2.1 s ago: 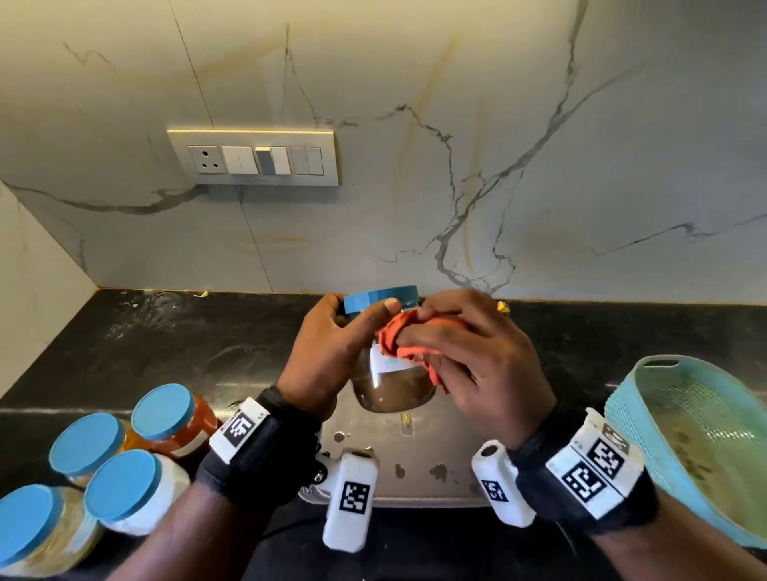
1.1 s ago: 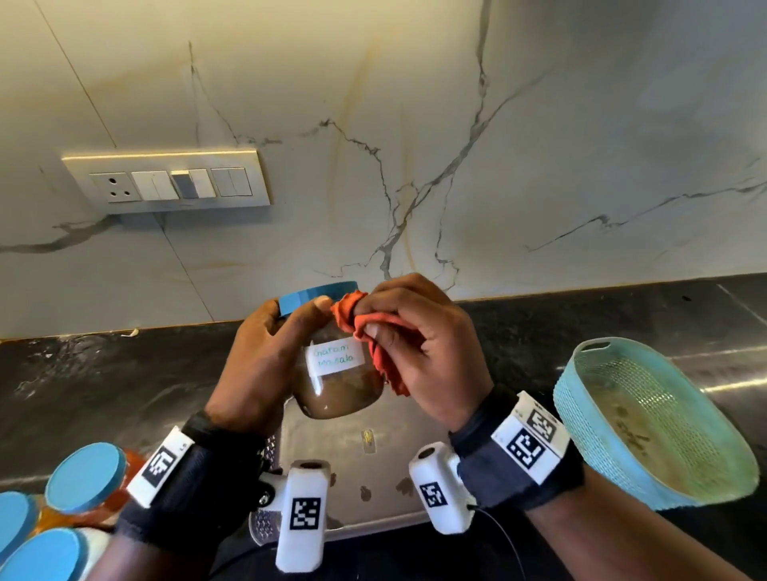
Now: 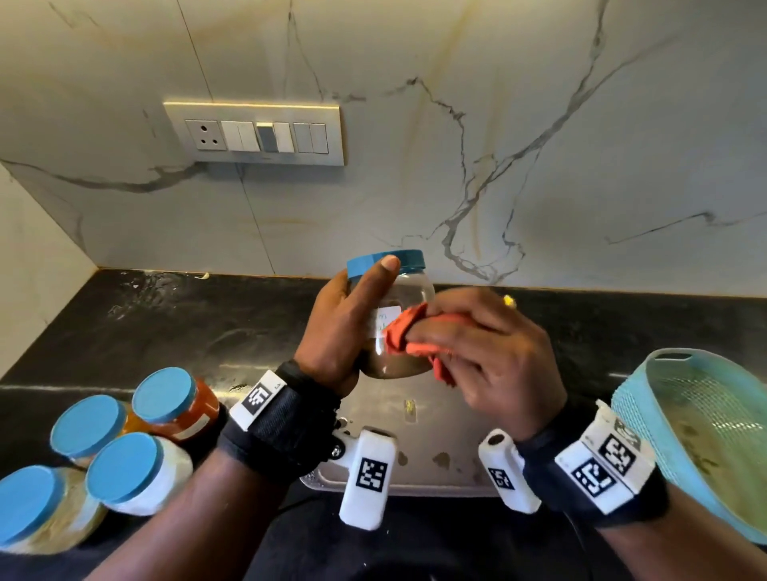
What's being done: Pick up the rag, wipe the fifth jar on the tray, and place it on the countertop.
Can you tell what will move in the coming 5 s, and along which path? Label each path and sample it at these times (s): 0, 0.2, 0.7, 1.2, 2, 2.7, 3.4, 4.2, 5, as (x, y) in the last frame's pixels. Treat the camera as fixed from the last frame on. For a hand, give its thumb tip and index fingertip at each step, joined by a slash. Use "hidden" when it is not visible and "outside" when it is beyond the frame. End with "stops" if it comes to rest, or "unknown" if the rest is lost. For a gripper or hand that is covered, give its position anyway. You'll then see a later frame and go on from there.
clear spice jar with blue lid and brown powder: (391, 314) (396, 307) (390, 308) (380, 298) (375, 335) (375, 310) (362, 301) (385, 317) (381, 303)
orange rag: (417, 335) (437, 289) (437, 293) (433, 287) (377, 337) (403, 299) (400, 328) (386, 348) (393, 341)
left hand: (388, 260)/(407, 267) (391, 253)/(410, 262) (388, 248)/(400, 261) (370, 234)/(385, 252) (370, 283)/(377, 285) (357, 252)/(373, 257) (335, 242)/(374, 259) (384, 264)/(389, 269) (366, 247)/(378, 254)
right hand: (430, 331)/(411, 322) (440, 281)/(435, 261) (435, 284)/(433, 272) (429, 274)/(427, 256) (390, 338)/(368, 322) (418, 290)/(403, 280) (415, 327)/(399, 315) (403, 351)/(383, 331) (413, 341)/(396, 330)

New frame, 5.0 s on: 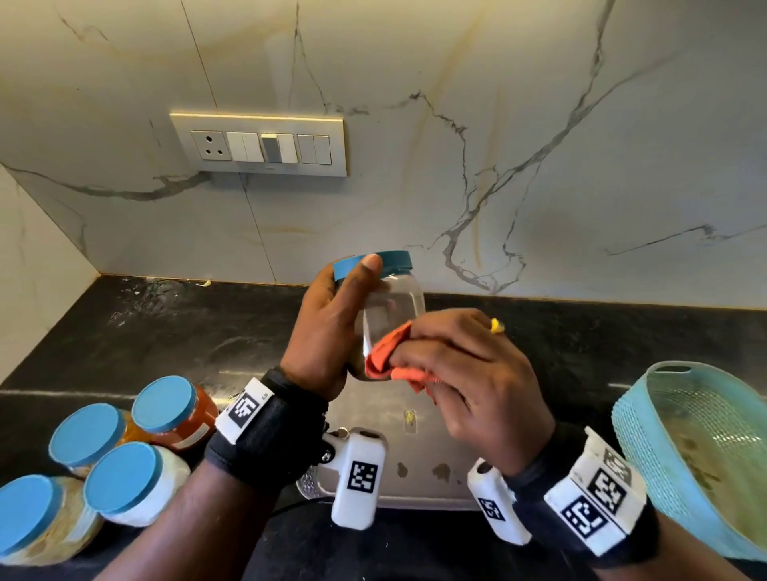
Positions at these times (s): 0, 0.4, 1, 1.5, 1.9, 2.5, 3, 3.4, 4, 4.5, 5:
clear spice jar with blue lid and brown powder: (383, 315) (384, 311) (368, 303) (380, 323) (377, 311) (380, 304) (375, 306) (391, 320) (398, 311) (389, 299) (397, 328)
orange rag: (395, 355) (428, 310) (422, 337) (391, 353) (394, 340) (401, 344) (412, 335) (399, 327) (433, 291) (424, 308) (414, 308)
left hand: (370, 261)/(381, 267) (368, 251)/(379, 259) (348, 238)/(373, 250) (389, 277)/(374, 260) (369, 259)/(370, 256) (365, 247)/(387, 259) (352, 248)/(388, 257) (397, 273)/(398, 288) (385, 256)/(403, 264) (377, 248)/(400, 260) (409, 268)/(399, 271)
right hand: (415, 355)/(398, 343) (439, 304)/(430, 290) (429, 332)/(421, 318) (405, 350)/(388, 334) (413, 335)/(393, 321) (424, 335)/(405, 327) (428, 335)/(415, 318) (418, 325)/(398, 310) (447, 284)/(436, 268) (436, 303)/(428, 282) (434, 309)/(419, 288)

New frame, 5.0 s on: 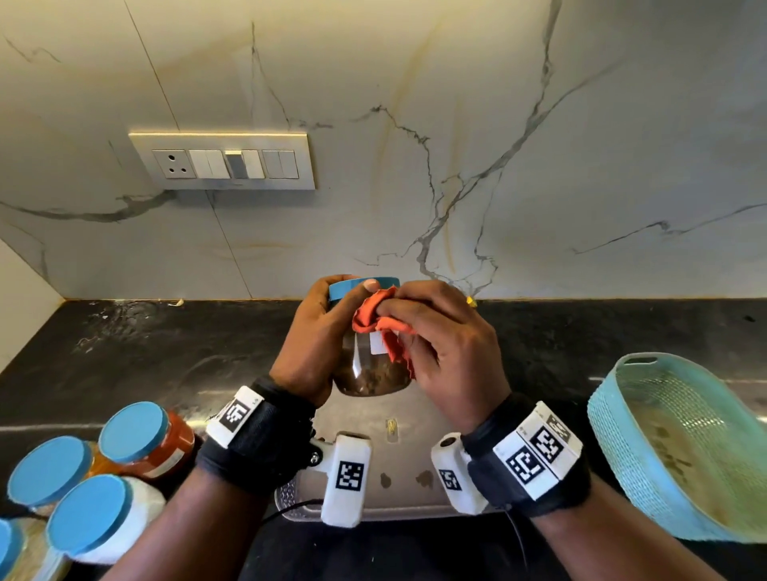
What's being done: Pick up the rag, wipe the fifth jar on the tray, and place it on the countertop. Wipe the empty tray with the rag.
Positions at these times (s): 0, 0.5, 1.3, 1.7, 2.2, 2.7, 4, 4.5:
clear spice jar with blue lid and brown powder: (367, 339) (371, 328) (330, 347) (163, 503) (170, 525) (186, 484) (176, 464) (176, 464)
orange rag: (381, 319) (397, 316) (374, 414) (354, 431) (311, 468) (354, 448) (497, 370) (479, 370)
left hand: (374, 279)/(367, 282) (377, 267)/(369, 273) (328, 293)/(304, 283) (200, 483)/(138, 426) (205, 530)/(155, 474) (187, 499)/(170, 439) (291, 393)/(288, 392) (287, 384)/(284, 405)
right hand: (401, 318)/(385, 298) (412, 313)/(397, 297) (389, 412)/(369, 405) (367, 429)/(346, 422) (321, 463)/(300, 453) (360, 445)/(345, 425) (491, 380)/(491, 350) (485, 381)/(469, 363)

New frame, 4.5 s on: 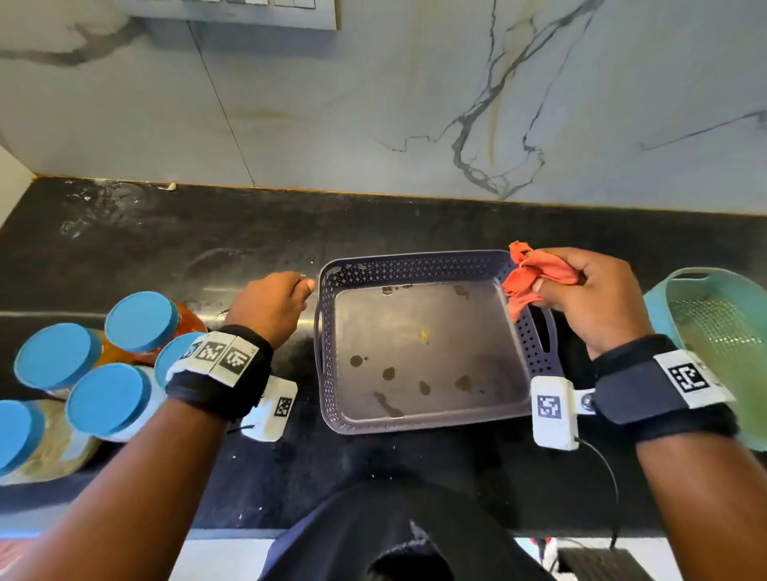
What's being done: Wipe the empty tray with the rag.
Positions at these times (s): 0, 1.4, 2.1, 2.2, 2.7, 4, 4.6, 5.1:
orange rag: (532, 276) (468, 292) (380, 300) (357, 299) (356, 318) (466, 301) (347, 305) (413, 302)
dark purple perforated tray: (429, 339) (426, 334) (427, 332) (427, 332) (431, 334) (432, 335) (436, 343) (447, 346)
left hand: (307, 281)/(303, 303) (342, 338)/(333, 271) (340, 344)/(334, 270) (340, 345)/(335, 271) (341, 322)/(325, 279) (336, 320)/(329, 274) (340, 322)/(327, 276) (347, 329)/(341, 283)
right hand: (534, 288)/(524, 267) (464, 283)/(465, 295) (378, 295)/(389, 299) (354, 304)/(366, 304) (364, 327)/(366, 323) (469, 310)/(466, 317) (358, 310)/(357, 312) (418, 301)/(426, 306)

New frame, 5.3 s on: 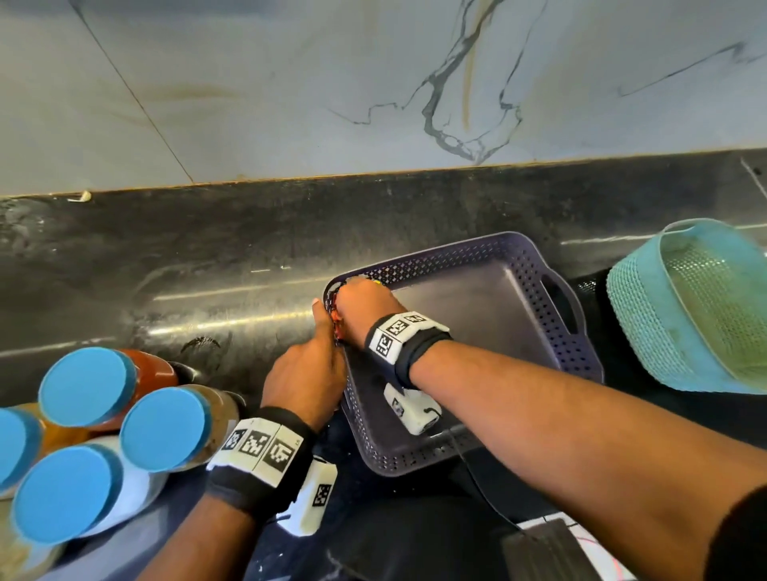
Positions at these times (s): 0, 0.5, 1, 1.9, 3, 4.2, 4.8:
orange rag: (337, 321) (498, 296) (385, 328) (361, 312) (368, 335) (414, 427) (398, 306)
left hand: (340, 340)/(320, 293) (341, 331)/(330, 291) (337, 335)/(327, 295) (349, 328)/(334, 284) (349, 451)/(351, 420) (342, 439)/(339, 411) (334, 435)/(341, 430)
right hand: (342, 311)/(345, 309) (495, 298)/(508, 298) (394, 337)/(391, 340) (365, 325)/(365, 313) (378, 338)/(385, 335) (441, 413)/(422, 422) (414, 300)/(405, 294)

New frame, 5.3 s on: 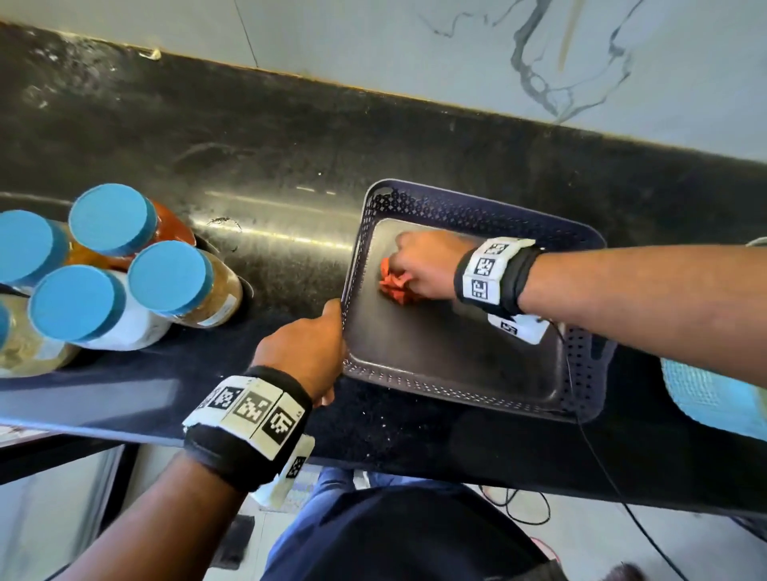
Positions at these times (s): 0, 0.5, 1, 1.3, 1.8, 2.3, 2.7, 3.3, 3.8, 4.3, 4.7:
orange rag: (394, 281) (373, 346) (410, 366) (459, 257) (455, 295) (456, 357) (502, 245) (544, 264) (516, 256) (395, 264) (451, 238)
dark purple perforated tray: (473, 302) (470, 295) (473, 303) (474, 297) (478, 293) (479, 310) (474, 282) (485, 307) (473, 303) stops
left hand: (327, 340)/(336, 332) (322, 363)/(331, 332) (326, 349)/(332, 321) (327, 361)/(335, 323) (328, 353)/(333, 336) (330, 376)/(319, 302) (371, 221)/(326, 235) (399, 342)/(363, 349) (396, 278)/(382, 197) (397, 272)/(386, 203) (401, 275)/(397, 197)
right hand: (414, 278)/(408, 270) (397, 350)/(386, 341) (444, 367)/(433, 360) (475, 257)/(472, 250) (468, 296)/(461, 292) (478, 343)/(456, 342) (526, 240)/(521, 252) (553, 261)/(557, 268) (528, 255)/(534, 253) (406, 274)/(404, 273) (455, 247)/(451, 245)

